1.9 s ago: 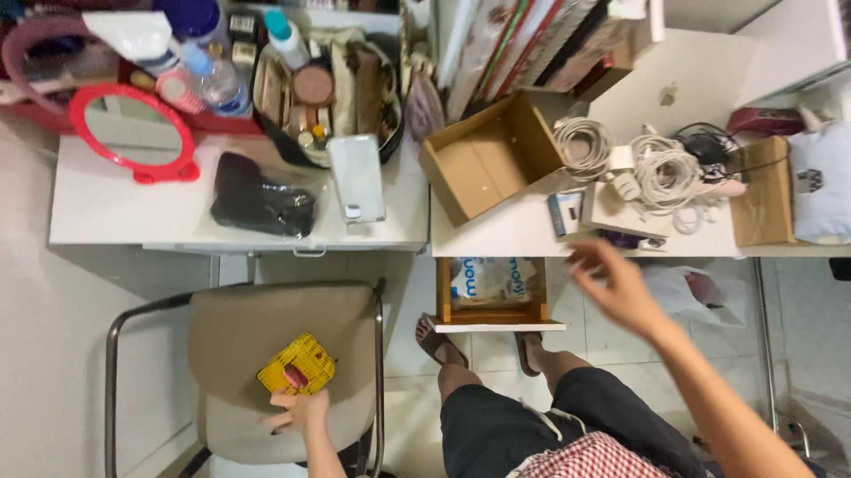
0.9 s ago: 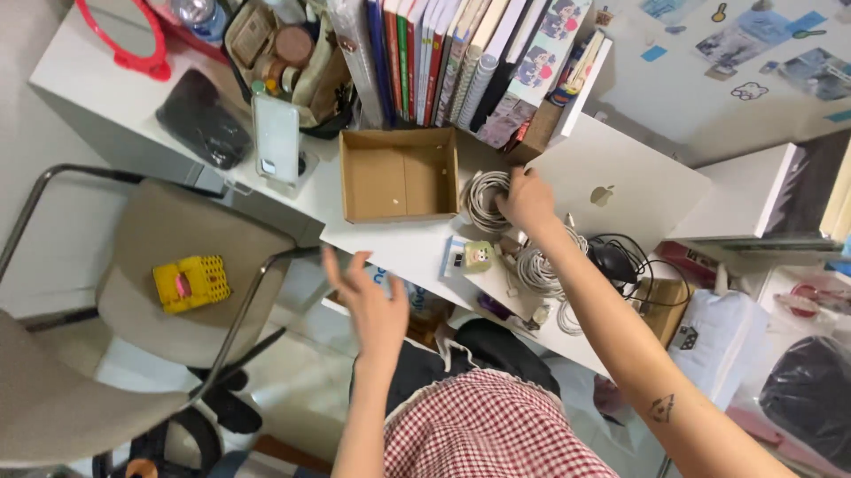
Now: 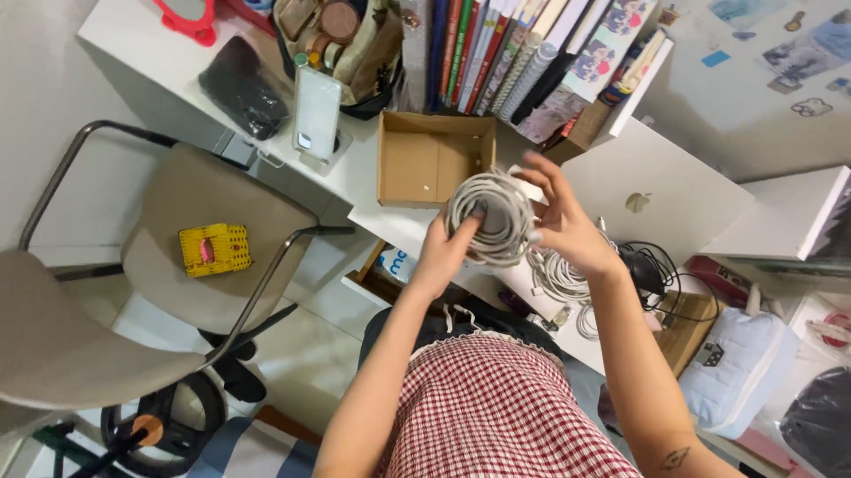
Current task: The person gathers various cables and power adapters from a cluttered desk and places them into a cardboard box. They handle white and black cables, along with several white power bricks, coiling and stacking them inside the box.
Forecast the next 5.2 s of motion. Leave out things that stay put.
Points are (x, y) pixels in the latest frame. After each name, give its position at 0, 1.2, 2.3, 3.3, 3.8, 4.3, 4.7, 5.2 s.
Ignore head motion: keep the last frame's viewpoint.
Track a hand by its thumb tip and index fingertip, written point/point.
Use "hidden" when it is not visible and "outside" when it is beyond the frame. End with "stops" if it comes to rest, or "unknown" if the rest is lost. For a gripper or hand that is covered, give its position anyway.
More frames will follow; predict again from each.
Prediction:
brown cardboard box: (436, 158) (436, 158) (428, 197) (417, 193) (415, 188) stops
thick coiled grey-white cable: (488, 219) (457, 236) (396, 190) (403, 242) stops
coiled white charging cable: (565, 270) (565, 270) (565, 270) (565, 270) (565, 270) (579, 273) (584, 276) (633, 282)
left hand: (481, 211)/(474, 197) (438, 238)/(438, 212) (387, 188)/(385, 163) (420, 269)/(398, 204) (428, 269)/(410, 226) (439, 252)/(417, 220) (443, 248)/(424, 213) (483, 262)/(472, 225)
right hand: (528, 239)/(528, 155) (487, 224)/(480, 204) (444, 244)/(435, 202) (394, 215)/(398, 213) (532, 249)/(535, 214) (595, 273)/(602, 258) (602, 276)/(602, 257) (647, 270)/(641, 262)

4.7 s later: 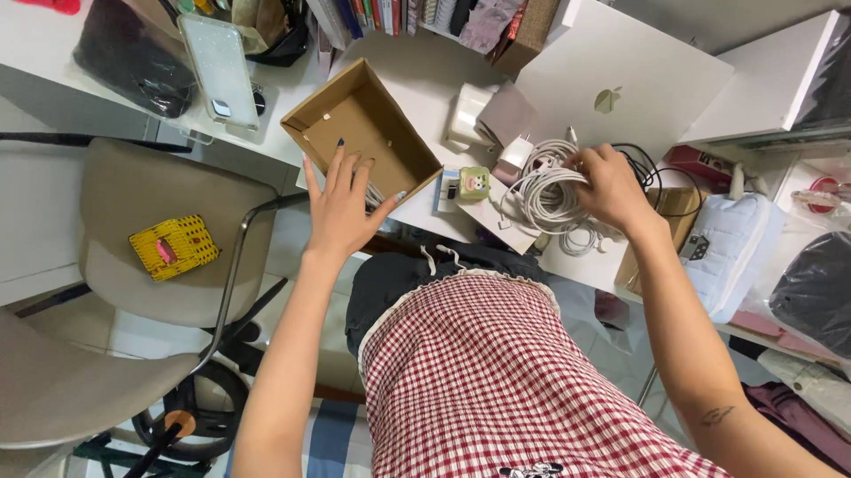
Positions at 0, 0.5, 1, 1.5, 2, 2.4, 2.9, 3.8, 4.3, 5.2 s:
coiled white charging cable: (556, 190) (604, 186) (554, 156) (453, 162) (428, 206) (439, 223) (438, 231) (428, 223) (392, 188) (408, 225)
left hand: (400, 196)/(371, 163) (442, 202)/(421, 164) (580, 215)/(506, 133) (424, 159)/(416, 137) (387, 155)/(408, 150) (412, 171)/(417, 162) (419, 172)/(415, 164) (408, 176)/(414, 169) (338, 157)/(366, 142) (396, 174)/(390, 169)
right hand: (576, 185)/(573, 165) (620, 168)/(612, 161) (559, 150)/(556, 129) (470, 175)/(482, 132) (437, 185)/(410, 153) (435, 162)/(425, 167) (430, 167)/(434, 187) (434, 130)/(439, 128) (425, 188)/(426, 208) (453, 138)/(428, 131)

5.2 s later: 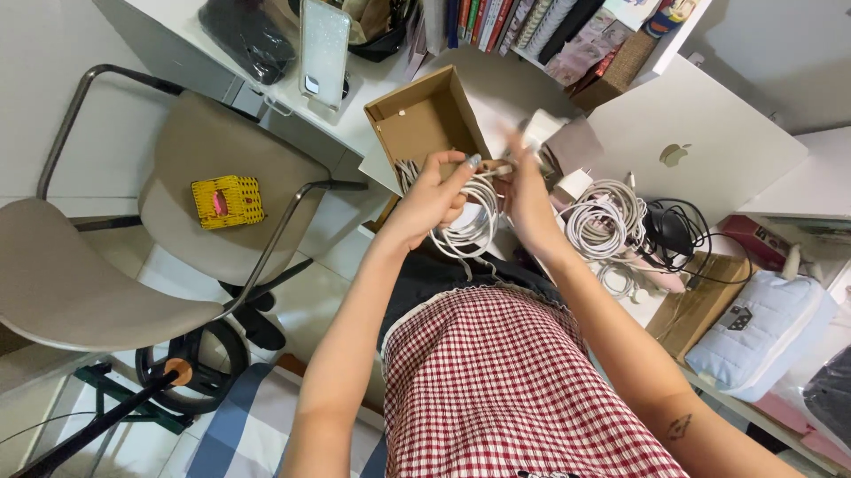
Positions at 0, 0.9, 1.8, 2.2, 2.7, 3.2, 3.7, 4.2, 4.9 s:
coiled white charging cable: (465, 215) (426, 191) (436, 186) (436, 185) (436, 191) (439, 193) (427, 179) (436, 178) (435, 178)
left hand: (470, 163)/(463, 160) (436, 219)/(400, 154) (445, 227)/(441, 185) (439, 226)/(443, 185) (438, 223)/(441, 183) (441, 222)/(437, 178) (442, 221)/(450, 185) (449, 215)/(450, 199) (448, 212)/(449, 197)
right hand: (534, 143)/(506, 134) (436, 185)/(440, 169) (446, 207)/(444, 198) (463, 171)/(455, 165) (465, 195)/(468, 196) (462, 198)/(464, 201) (451, 204)/(457, 200) (623, 241)/(621, 205) (637, 228)/(620, 208)

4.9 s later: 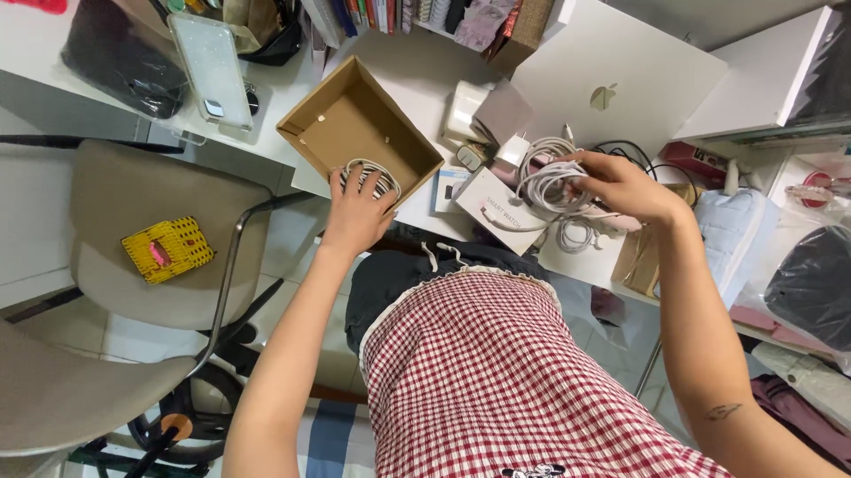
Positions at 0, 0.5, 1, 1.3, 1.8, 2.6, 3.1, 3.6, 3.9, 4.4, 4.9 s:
coiled bright white cable: (556, 187) (421, 144) (374, 161) (366, 181) (377, 178) (385, 187) (383, 189) (373, 194) (361, 198) (344, 208) (301, 232)
coiled off-white cable: (545, 159) (545, 159) (545, 159) (545, 159) (545, 159) (552, 178) (580, 154) (456, 36) (400, 152) (416, 105) (416, 141)
left hand: (393, 211)/(389, 196) (393, 213)/(387, 198) (389, 216)/(379, 206) (394, 216)/(381, 187) (394, 223)/(387, 194) (391, 219)/(389, 193) (388, 219)/(389, 194) (390, 223)/(393, 191) (391, 225)/(390, 189) (411, 197)/(387, 189) (341, 129)/(385, 132)
right hand: (574, 183)/(555, 166) (434, 137)/(425, 115) (388, 158)/(378, 138) (340, 171)/(349, 196) (375, 172)/(380, 172) (561, 158)/(570, 152) (614, 148)/(596, 142) (491, 74)/(479, 60) (418, 159)/(424, 145) (446, 113)/(442, 112) (446, 146)/(439, 144)

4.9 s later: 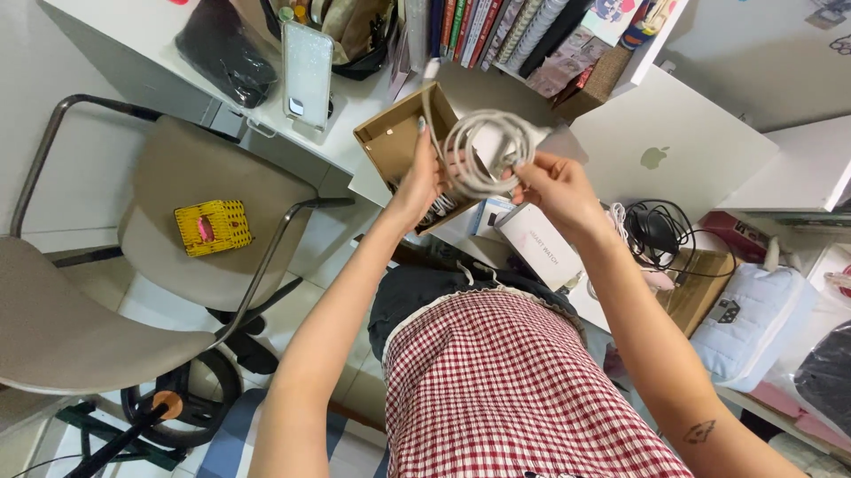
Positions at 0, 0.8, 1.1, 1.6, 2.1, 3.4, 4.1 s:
coiled off-white cable: (487, 153) (480, 201) (484, 192) (463, 172) (414, 117) (477, 244) (479, 196)
left hand: (424, 128)/(455, 142) (468, 192)/(477, 174) (461, 178)/(472, 164) (443, 144)/(447, 152) (388, 98)/(392, 115) (470, 201)/(471, 232) (445, 179)/(460, 218)
right hand: (512, 163)/(505, 161) (499, 205)/(495, 160) (506, 190)/(502, 173) (510, 171)/(510, 170) (534, 183)/(530, 184) (468, 312)/(471, 289) (477, 237)/(518, 172)

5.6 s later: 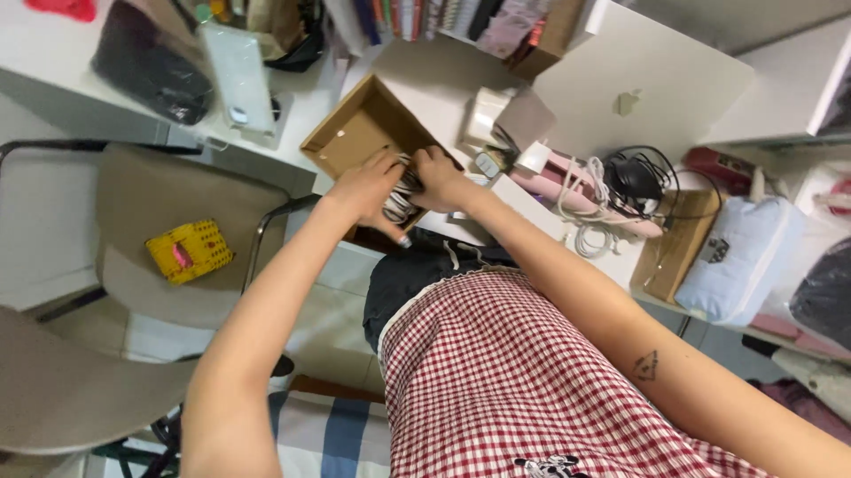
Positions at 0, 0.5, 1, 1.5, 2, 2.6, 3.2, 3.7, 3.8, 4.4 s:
coiled off-white cable: (402, 186) (398, 187) (397, 189) (401, 192) (402, 192) (407, 192) (402, 194) (393, 198) stops
small thin white cable coil: (593, 239) (593, 239) (593, 239) (593, 239) (585, 235) (600, 238) (431, 155) (404, 173) stops
left hand: (406, 248)/(402, 169) (381, 234)/(399, 161) (382, 230)/(399, 165) (380, 225)/(403, 174) (383, 225)/(404, 172) (389, 233)/(406, 167) (395, 237)/(382, 156) (388, 237)/(398, 159) (387, 234)/(402, 159) (381, 227)/(415, 165)
right hand: (411, 200)/(413, 164) (381, 182)/(405, 150) (378, 190)/(403, 170) (597, 229)/(608, 219) (594, 235)/(627, 227) (615, 249)/(615, 239) (452, 163)/(448, 149) (404, 175)/(406, 171) (400, 187)/(403, 186) (404, 198)/(397, 186)

